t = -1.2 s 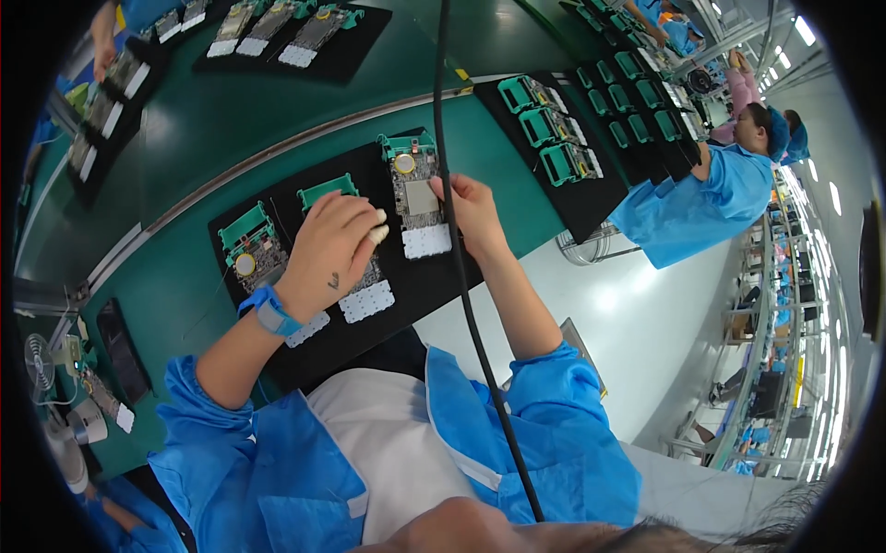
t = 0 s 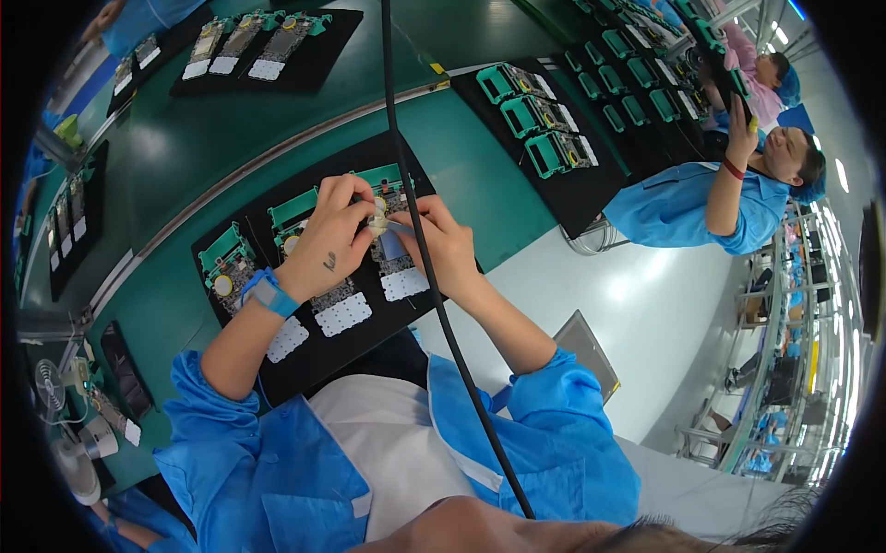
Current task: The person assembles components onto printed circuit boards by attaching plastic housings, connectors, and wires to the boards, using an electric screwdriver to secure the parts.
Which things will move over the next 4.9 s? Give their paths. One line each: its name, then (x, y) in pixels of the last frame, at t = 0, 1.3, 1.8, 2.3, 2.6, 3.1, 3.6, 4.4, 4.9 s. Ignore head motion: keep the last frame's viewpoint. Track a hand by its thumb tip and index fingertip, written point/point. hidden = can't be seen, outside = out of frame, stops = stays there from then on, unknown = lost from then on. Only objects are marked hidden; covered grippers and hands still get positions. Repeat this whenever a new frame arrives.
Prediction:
black foam tray with circuit boards: (330, 265) (330, 265) (330, 265) (291, 265) (244, 85) (244, 66) stops
black foam tray with circuit boards: (540, 138) (540, 138) (540, 138) (540, 138) (540, 138) (540, 138) (513, 170) (306, 264) (306, 264)
circuit board with green housing: (392, 238) (395, 241) (399, 234) (362, 235) (309, 62) (272, 48) stops
circuit board with green housing: (562, 153) (562, 153) (562, 153) (562, 153) (562, 153) (562, 153) (507, 170) (284, 243) (278, 250)
small metal hand tool: (400, 225) (414, 228) (429, 226) (420, 190) (381, 47) (498, 69) (529, 240) (322, 242) (295, 219)
left hand: (367, 234)/(371, 218) (375, 239)/(369, 221) (330, 257)/(319, 232) (184, 295)/(192, 277) (133, 145)/(150, 133) (150, 144)/(151, 144) (403, 242)/(408, 234) (227, 266)/(222, 245) (258, 269)/(235, 242)
right hand: (400, 231)/(401, 211) (427, 247)/(413, 223) (432, 235)/(440, 210) (414, 199)/(407, 207) (367, 55)/(356, 62) (494, 88)/(503, 78) (510, 241)/(504, 259) (335, 257)/(318, 224) (300, 217)/(297, 234)

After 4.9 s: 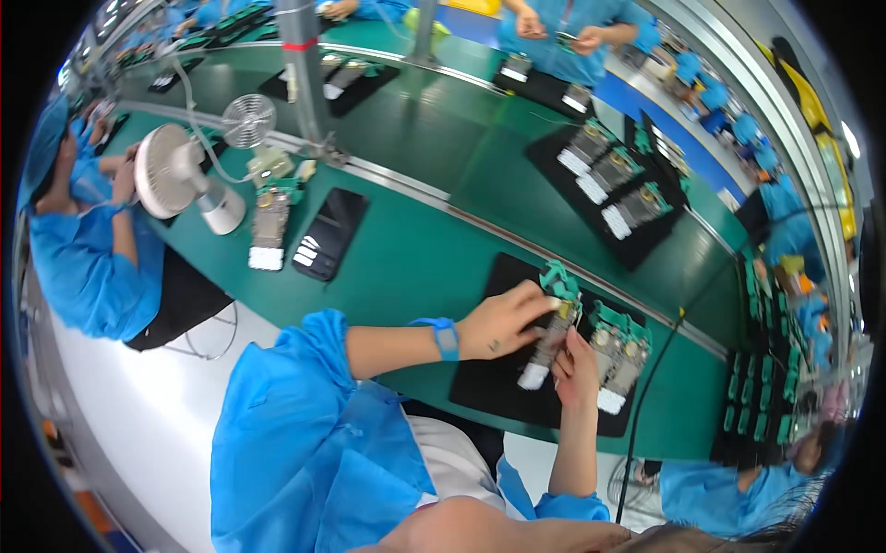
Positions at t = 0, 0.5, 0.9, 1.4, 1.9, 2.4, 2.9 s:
circuit board with green housing: (551, 332) (535, 340) (517, 343) (518, 345) stops
small metal hand tool: (572, 326) (563, 326) (539, 341) (533, 331) (543, 337) (535, 338) (561, 341)
left hand: (537, 329)/(554, 305) (514, 322)/(518, 307) (498, 333)/(509, 325) (504, 333)/(513, 319) (502, 334)/(510, 319) (498, 341)/(506, 326) (497, 343)/(504, 329)
right hand: (575, 328)/(563, 335) (558, 328)/(546, 335) (527, 344)/(539, 332) (525, 336)/(532, 332) (531, 339)/(538, 333) (524, 344)/(537, 333) (548, 346)/(554, 331)

